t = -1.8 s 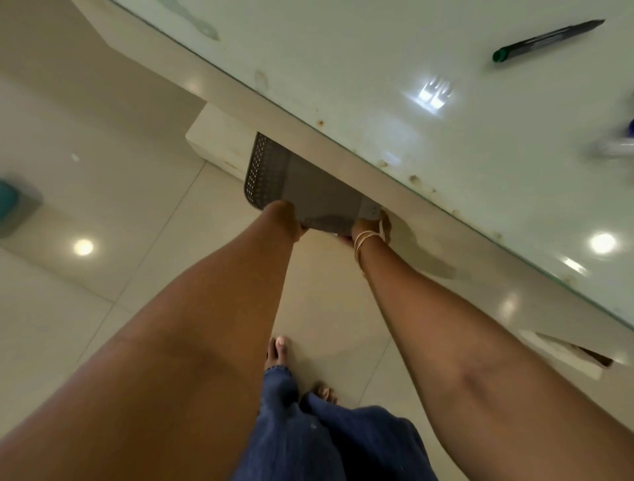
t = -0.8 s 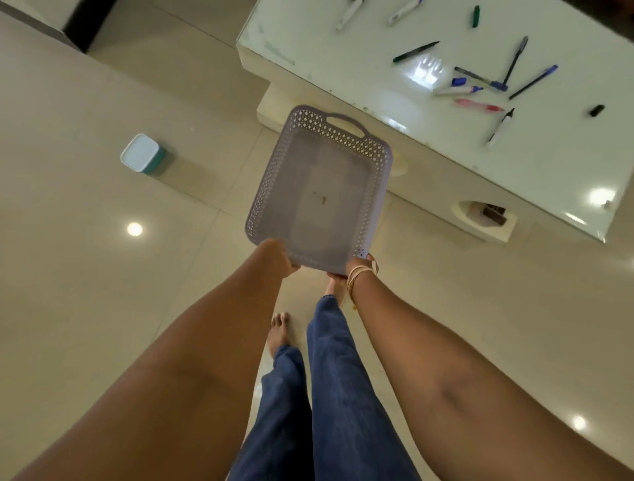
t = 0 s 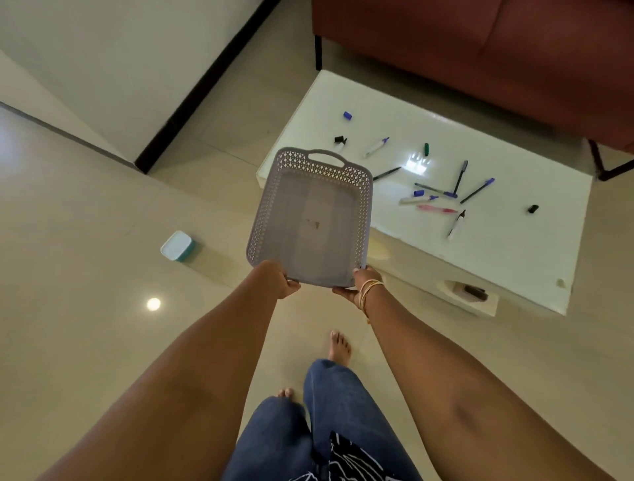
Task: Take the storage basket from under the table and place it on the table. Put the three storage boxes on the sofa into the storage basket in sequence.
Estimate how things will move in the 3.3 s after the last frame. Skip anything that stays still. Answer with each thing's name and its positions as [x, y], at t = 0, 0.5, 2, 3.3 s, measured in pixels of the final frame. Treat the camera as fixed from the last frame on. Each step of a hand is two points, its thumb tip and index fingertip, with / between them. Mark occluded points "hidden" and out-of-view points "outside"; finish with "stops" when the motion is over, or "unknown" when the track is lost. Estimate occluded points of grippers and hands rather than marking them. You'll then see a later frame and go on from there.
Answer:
grey perforated storage basket: [312, 218] [283, 141] [315, 74] [289, 10]
left hand: [287, 268]/[292, 266] [263, 171]/[262, 177] [296, 98]/[292, 112] outside
right hand: [352, 274]/[352, 264] [321, 187]/[319, 182] [319, 126]/[329, 134] [228, 3]/outside

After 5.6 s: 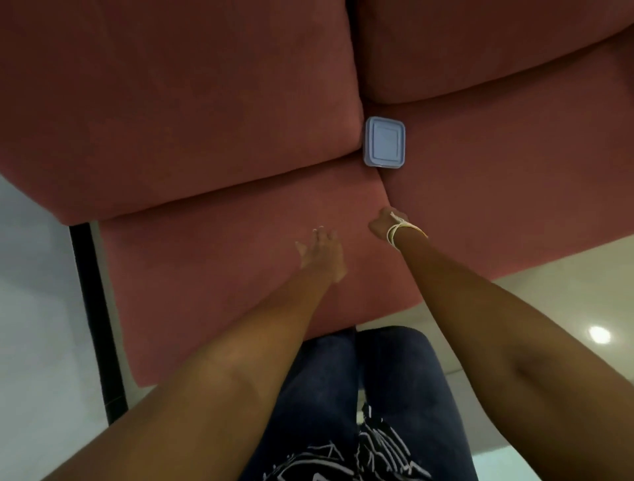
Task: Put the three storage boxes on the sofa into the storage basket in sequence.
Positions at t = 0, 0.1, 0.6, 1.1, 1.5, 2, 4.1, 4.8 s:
blue square lidded box: [384, 143] [384, 143] [384, 140] [386, 180] [390, 251] [392, 354] outside outside
left hand: [340, 260]/[331, 226] [345, 253]/[337, 222] [379, 252]/[348, 209] [370, 232]/[350, 228] [372, 247]/[363, 255] [372, 353]/[371, 340] outside [434, 452]/[435, 422]
right hand: [384, 211]/[386, 215] [379, 192]/[374, 199] [387, 149]/[378, 166] [390, 179]/[391, 190] [401, 248]/[399, 254] [399, 370]/[395, 368] outside outside

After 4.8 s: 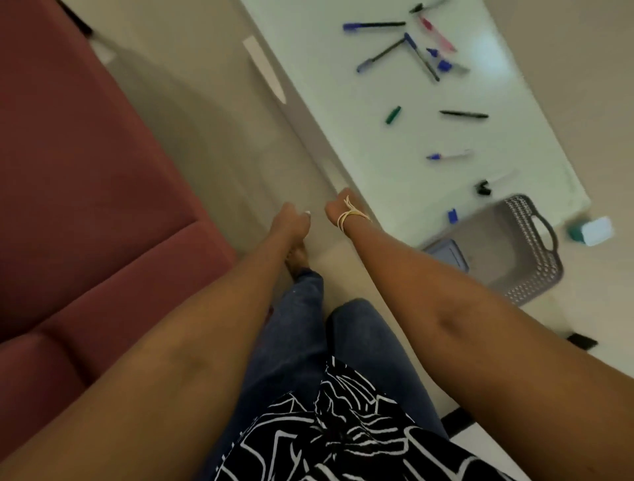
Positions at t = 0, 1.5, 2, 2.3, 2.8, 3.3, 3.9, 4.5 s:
small pink lidded box: hidden outside outside outside outside [17, 111] [210, 205] [377, 307]
left hand: [301, 210]/[284, 206] outside unknown
right hand: [329, 203]/[334, 197] outside unknown

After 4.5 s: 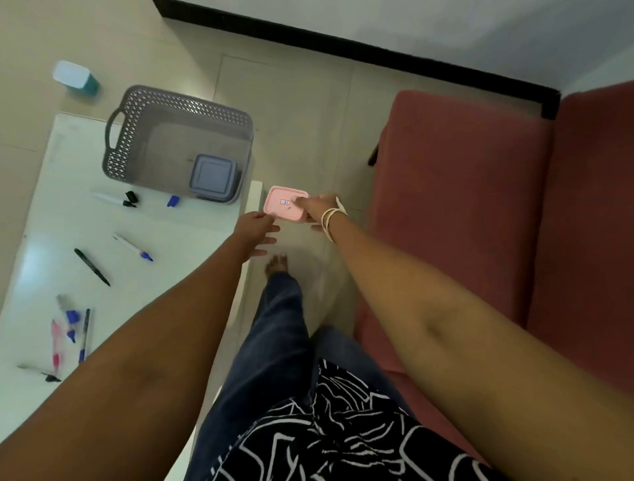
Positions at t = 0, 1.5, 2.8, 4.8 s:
small pink lidded box: [286, 203] [219, 134] hidden hidden
teal box with white lid: [75, 77] [75, 77] [75, 77] [83, 92]
left hand: [275, 213]/[275, 217] [222, 168]/[199, 163] outside/[129, 11] [71, 69]/[83, 88]
right hand: [292, 200]/[300, 207] [217, 112]/[222, 115] outside [65, 52]/[60, 49]

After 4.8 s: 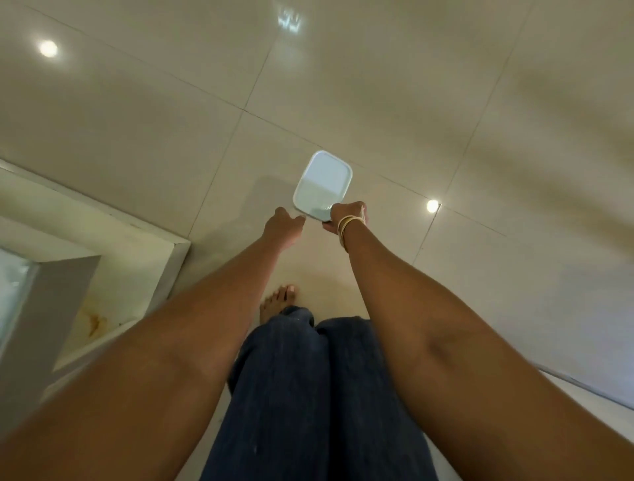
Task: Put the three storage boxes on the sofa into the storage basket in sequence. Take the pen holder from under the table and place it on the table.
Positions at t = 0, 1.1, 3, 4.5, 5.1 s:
teal box with white lid: [323, 185] [41, 318] outside outside outside
left hand: [303, 213]/[283, 213] outside outside outside outside
right hand: [333, 214]/[335, 208] outside outside outside outside

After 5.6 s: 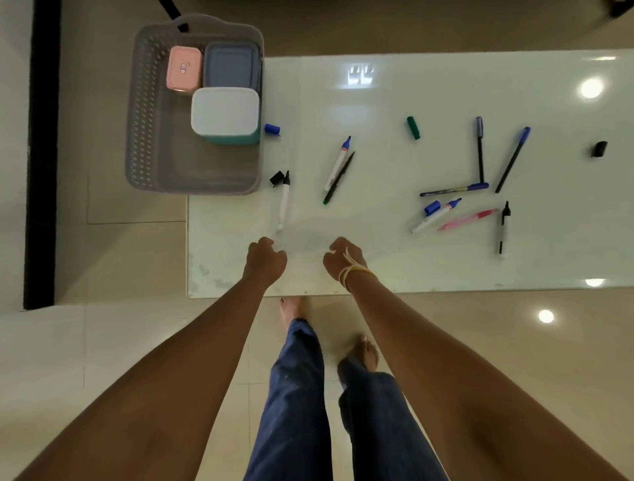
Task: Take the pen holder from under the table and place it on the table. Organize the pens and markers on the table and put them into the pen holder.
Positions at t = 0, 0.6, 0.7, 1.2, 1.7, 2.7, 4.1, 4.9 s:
pinkish-brown pen holder: hidden [538, 275] [538, 275] [538, 275] [529, 265] outside [593, 189] [599, 192]
white marker with black tip: [504, 229] [504, 229] [504, 229] [504, 229] [504, 229] [504, 229] [507, 222] [580, 134]
left hand: [281, 251]/[270, 242] [470, 322]/[450, 303] [500, 326]/[480, 305] [571, 313]/[564, 286] [544, 282]/[556, 268] outside/[583, 340] [518, 247]/[495, 232] [579, 153]/[567, 145]
right hand: [332, 255]/[331, 250] [515, 357]/[504, 349] [534, 366]/[523, 361] [556, 339]/[545, 330] [515, 275]/[519, 261] [621, 396]/[615, 382] [594, 216]/[612, 205] [629, 157]/[631, 152]

